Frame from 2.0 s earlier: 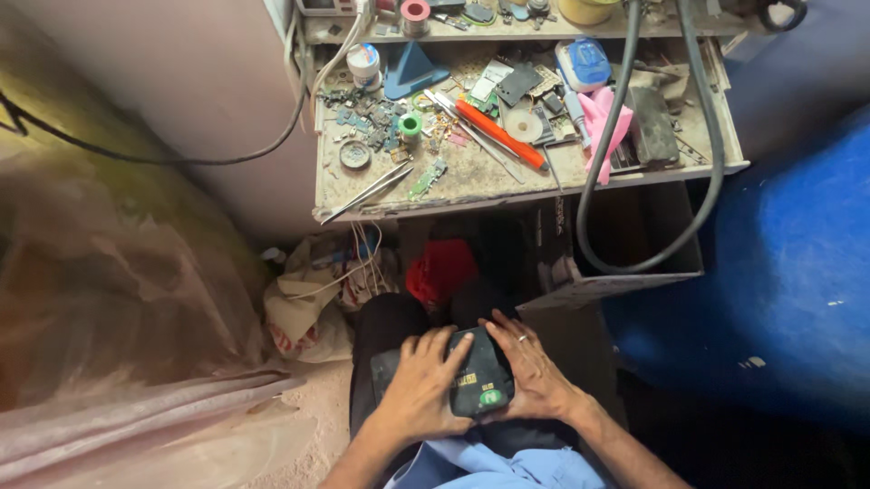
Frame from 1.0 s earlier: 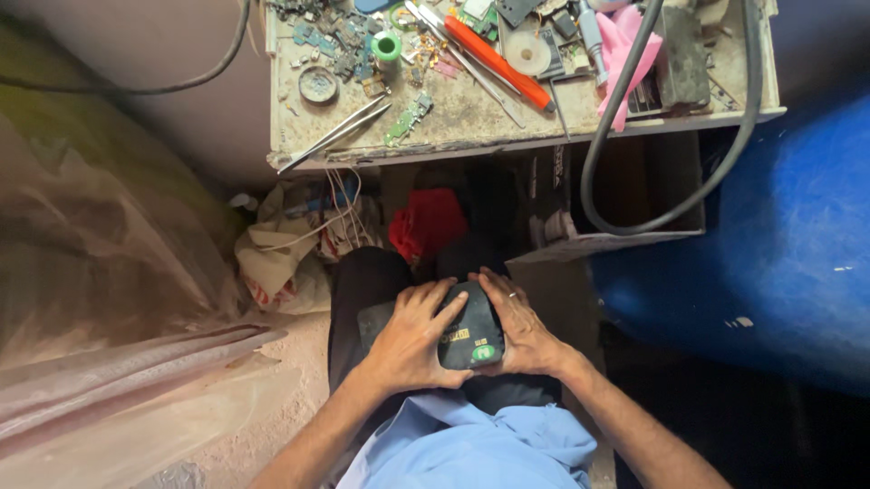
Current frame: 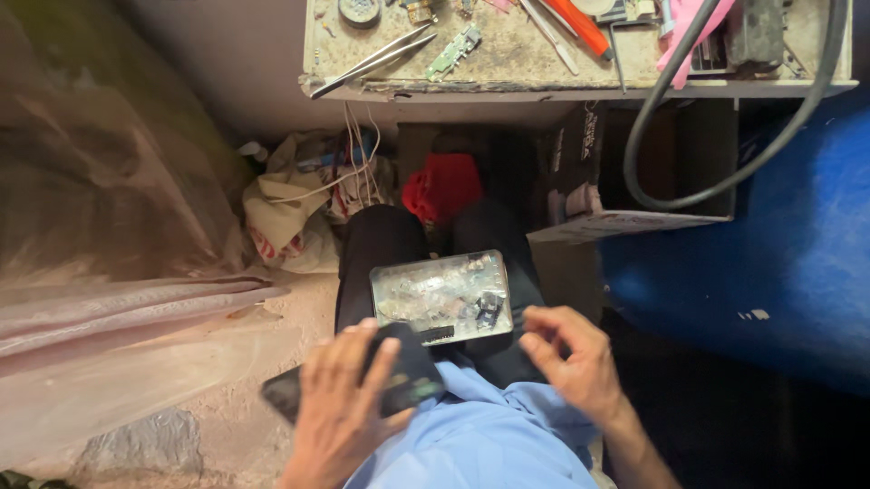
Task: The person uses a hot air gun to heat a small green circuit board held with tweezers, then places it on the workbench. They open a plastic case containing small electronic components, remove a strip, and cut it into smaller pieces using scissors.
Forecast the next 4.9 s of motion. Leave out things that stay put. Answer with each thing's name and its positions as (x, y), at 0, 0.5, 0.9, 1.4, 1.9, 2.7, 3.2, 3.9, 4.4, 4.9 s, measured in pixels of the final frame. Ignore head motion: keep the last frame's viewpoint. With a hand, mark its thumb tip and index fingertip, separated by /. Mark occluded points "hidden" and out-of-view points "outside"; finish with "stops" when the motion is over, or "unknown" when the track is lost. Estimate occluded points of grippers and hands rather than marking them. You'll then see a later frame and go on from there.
black tin lid with gold lettering: (364, 376) (458, 380) (455, 384) (455, 370) stops
left hand: (409, 415)/(390, 340) (440, 407)/(444, 367) (408, 412)/(427, 375) (435, 310)/(425, 296) (435, 311)/(428, 287) (456, 339)/(451, 304) (452, 337)/(449, 303) (452, 338)/(449, 303) (452, 340)/(436, 283) (455, 335)/(435, 280)
right hand: (522, 347)/(525, 316) (509, 386)/(504, 378) (520, 384)/(511, 355) (514, 375)/(525, 335) (517, 372)/(524, 335) (495, 329)/(494, 294) (496, 333)/(494, 297) (501, 329)/(496, 298) (515, 322)/(505, 307) (511, 323)/(501, 315)

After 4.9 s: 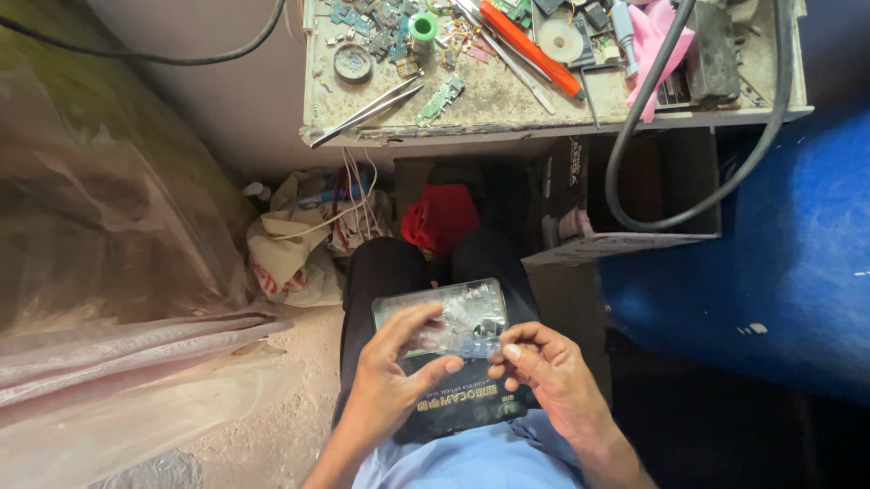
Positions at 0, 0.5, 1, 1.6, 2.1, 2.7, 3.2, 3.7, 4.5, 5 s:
clear plastic component strip: (465, 348) (462, 360) (466, 356) (476, 356) (473, 367) (519, 342) (523, 352) stops
left hand: (457, 362)/(434, 309) (443, 352)/(442, 345) (447, 353)/(453, 339) (454, 359)/(454, 344) (451, 366)/(453, 352) (395, 338)/(396, 327) (365, 296)/(368, 277) (329, 45)/(340, 36) (332, 25)/(326, 22) (323, 36)/(327, 22)
right hand: (513, 348)/(502, 340) (507, 360)/(499, 357) (510, 357)/(501, 354) (506, 348)/(505, 353) (492, 368)/(485, 356) (544, 346)/(543, 334) (553, 351)/(551, 342) (566, 351)/(562, 347) stops

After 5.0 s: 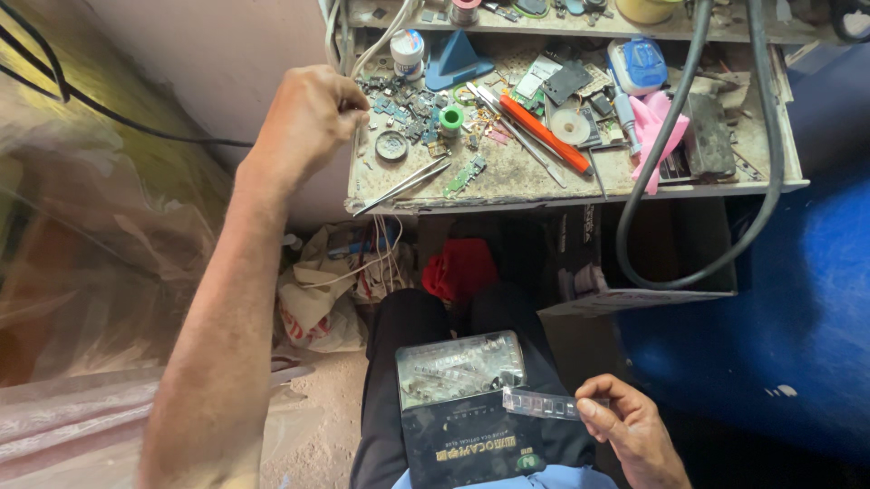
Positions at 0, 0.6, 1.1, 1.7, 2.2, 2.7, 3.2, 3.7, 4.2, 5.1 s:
left hand: (361, 114)/(365, 103) (377, 96)/(377, 99) (378, 75)/(383, 82) (372, 73)/(378, 81) (356, 71)/(368, 65) (383, 98)/(375, 108) (388, 117)/(376, 107) (366, 81)/(362, 96) (358, 317)/(368, 309) (420, 395)/(429, 369)
right hand: (583, 402)/(578, 400) (583, 404)/(578, 402) (583, 404)/(577, 401) (583, 404)/(577, 402) (582, 405)/(576, 402) (580, 405)/(575, 402) (581, 406)/(575, 402) (589, 403)/(581, 402) (598, 400)/(587, 401) (603, 399)/(591, 399)

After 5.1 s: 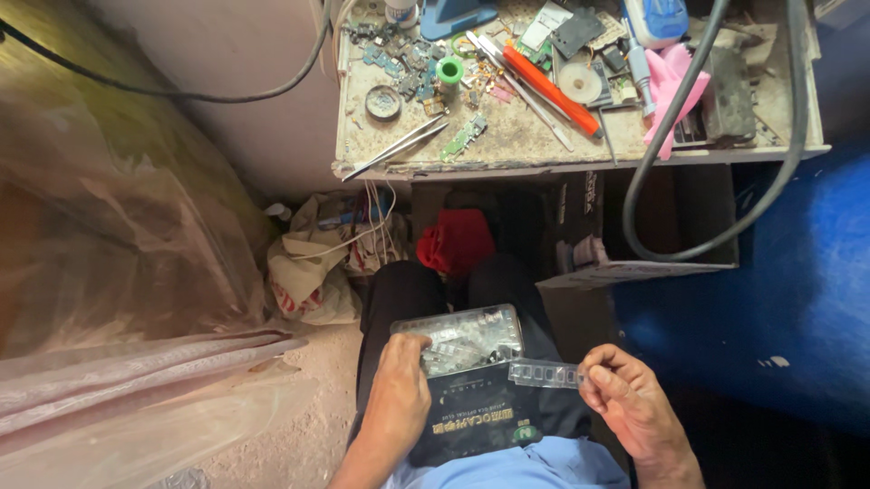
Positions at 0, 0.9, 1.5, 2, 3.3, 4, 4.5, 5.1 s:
left hand: (415, 367)/(425, 341) (407, 310)/(413, 299) (416, 105)/(412, 71) (443, 75)/(439, 60) (439, 111)/(436, 47) (462, 54)/(457, 33) (450, 93)/(439, 92) (510, 108)/(499, 115)

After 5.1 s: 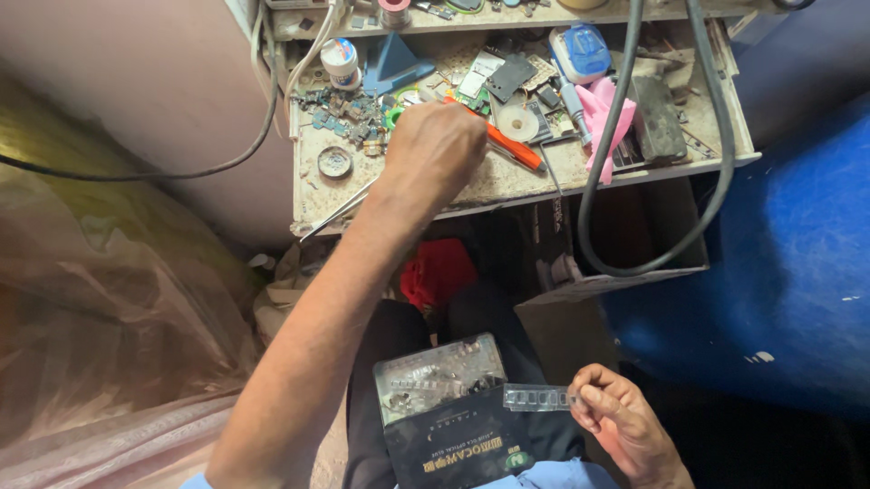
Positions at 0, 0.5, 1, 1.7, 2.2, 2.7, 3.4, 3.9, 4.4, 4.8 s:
clear plastic component strip: (545, 398) (540, 390) (492, 394) (450, 352) (477, 396) (495, 365) (588, 352) (610, 381) (615, 403) (615, 414)
gray-handled scissors: outside outside outside outside outside (705, 207) (600, 460) (603, 448) (605, 454) (605, 458)
left hand: (468, 143)/(459, 150) (467, 195)/(432, 207) (468, 407)/(466, 366) (444, 390)/(460, 378) (453, 416)/(454, 405) (463, 397)/(473, 376) (560, 356)/(550, 333) (585, 377)/(568, 341) (594, 399)/(580, 357) (589, 408)/(584, 365)
right hand: (587, 390)/(576, 394) (585, 389)/(569, 381) (548, 394)/(533, 380) (572, 346)/(568, 342) outside unknown

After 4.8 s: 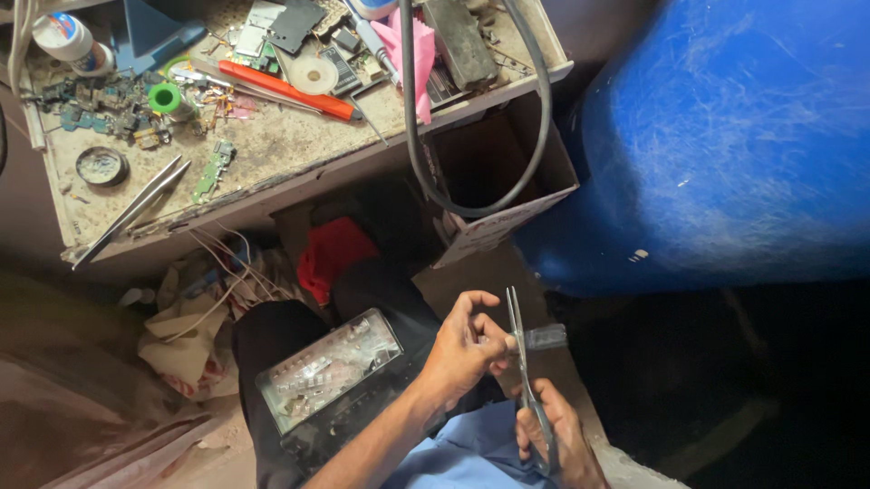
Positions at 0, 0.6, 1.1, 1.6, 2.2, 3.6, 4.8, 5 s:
clear plastic component strip: (530, 340) (518, 329) (525, 337) (511, 340) (520, 328) (513, 319) (496, 344) (496, 337)
gray-handled scissors: (526, 383) (523, 384) (525, 382) (530, 380) (602, 342) (519, 369) (519, 379) (520, 378)
left hand: (506, 342)/(495, 303) (503, 331)/(489, 296) (509, 341)/(495, 305) (514, 342)/(503, 306) (503, 331)/(505, 318) (499, 324)/(499, 318) (506, 343)/(507, 337) (499, 335)/(502, 329)
right hand: (520, 410)/(513, 395) (522, 415)/(513, 396) (523, 411)/(515, 396) (526, 409)/(522, 393) (561, 368)/(563, 340) (519, 406)/(501, 378) (505, 406)/(500, 392) (514, 415)/(501, 386)

